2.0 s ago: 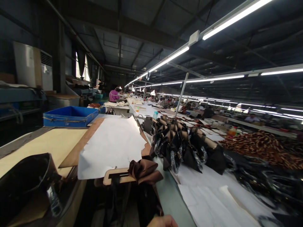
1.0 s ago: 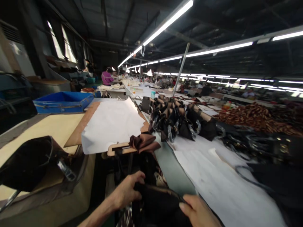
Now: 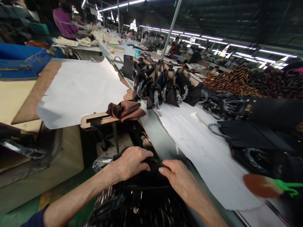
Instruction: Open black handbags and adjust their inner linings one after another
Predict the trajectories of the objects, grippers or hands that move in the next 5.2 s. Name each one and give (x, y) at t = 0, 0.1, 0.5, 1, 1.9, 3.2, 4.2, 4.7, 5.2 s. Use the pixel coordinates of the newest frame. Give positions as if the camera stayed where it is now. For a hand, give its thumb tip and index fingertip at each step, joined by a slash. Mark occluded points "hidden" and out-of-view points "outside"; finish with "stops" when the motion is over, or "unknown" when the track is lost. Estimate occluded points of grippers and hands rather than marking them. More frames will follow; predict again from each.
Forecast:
left hand: (148, 168)/(151, 163) (149, 167)/(150, 165) (152, 166)/(152, 164) (154, 165)/(151, 166) (158, 164)/(153, 168) (145, 161)/(148, 161) (138, 157)/(141, 159) (140, 156)/(140, 161) (141, 156)/(133, 162)
right hand: (163, 168)/(165, 176) (163, 169)/(166, 177) (163, 169)/(164, 176) (164, 169)/(166, 177) (164, 168)/(165, 177) (159, 166)/(156, 162) (155, 160)/(162, 167) (152, 158)/(159, 166) (150, 157)/(160, 161)

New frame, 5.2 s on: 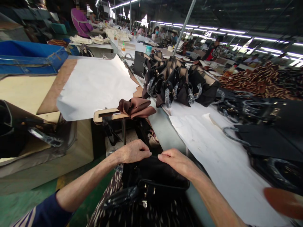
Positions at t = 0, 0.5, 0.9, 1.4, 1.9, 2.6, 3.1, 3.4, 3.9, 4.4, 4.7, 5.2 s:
black handbag with plastic-wrapped handles: (154, 180) (154, 181) (154, 182) (154, 182) (154, 186) (147, 183) (147, 186) (147, 187) stops
left hand: (151, 154)/(142, 159) (152, 155)/(142, 161) (152, 155)/(142, 161) (154, 157)/(147, 164) (152, 161)/(151, 167) (137, 152)/(140, 153) (141, 157)/(137, 164) (141, 157)/(137, 164) (141, 159)/(139, 165) (142, 159)/(140, 166) (145, 158)/(140, 166) (146, 161)/(145, 166)
right hand: (160, 157)/(170, 162) (160, 160)/(164, 168) (161, 161)/(163, 168) (160, 159)/(164, 171) (157, 163)/(159, 172) (156, 160)/(163, 167) (154, 163)/(163, 170) (153, 161)/(159, 171) (152, 160)/(160, 168) (151, 161)/(160, 169) (152, 160)/(160, 170) (152, 161)/(160, 172)

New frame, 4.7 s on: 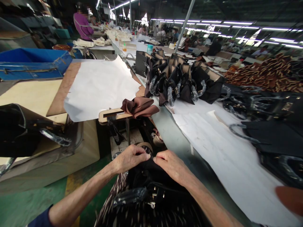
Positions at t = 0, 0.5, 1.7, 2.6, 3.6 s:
black handbag with plastic-wrapped handles: (154, 185) (154, 186) (150, 186) (150, 190) hidden
left hand: (150, 156)/(145, 164) (151, 159)/(150, 164) (143, 157)/(144, 161) (143, 162)/(143, 166) (147, 131)/(147, 133)
right hand: (157, 158)/(165, 168) (157, 159)/(165, 170) (152, 161)/(161, 168) (148, 160)/(155, 169) (137, 128)/(137, 125)

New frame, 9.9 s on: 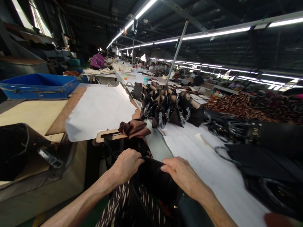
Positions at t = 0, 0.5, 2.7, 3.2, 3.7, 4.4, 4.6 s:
black handbag with plastic-wrapped handles: (152, 188) (153, 197) (134, 197) (129, 207) (142, 191) (141, 203) (144, 201)
left hand: (142, 159)/(138, 169) (138, 166)/(130, 174) (132, 172)/(138, 161) (123, 170)/(128, 166) (121, 165)/(128, 157) (113, 175)/(121, 176) (115, 176)/(122, 177)
right hand: (164, 166)/(172, 177) (177, 160)/(168, 164) unknown

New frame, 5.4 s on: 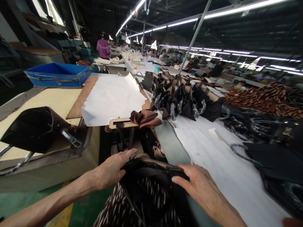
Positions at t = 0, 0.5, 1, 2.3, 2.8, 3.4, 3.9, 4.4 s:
black handbag with plastic-wrapped handles: (152, 186) (153, 188) (153, 186) (159, 184) (160, 184) (158, 183) (154, 180) (156, 182)
left hand: (121, 171)/(136, 150) (144, 171)/(149, 166) (142, 172)/(144, 178) (150, 160)/(149, 164) (142, 176)/(149, 180) (140, 174)/(146, 177) (137, 164)/(144, 159) (144, 159)/(143, 164)
right hand: (176, 176)/(182, 184) (172, 178)/(176, 184) (171, 176)/(173, 181) unknown

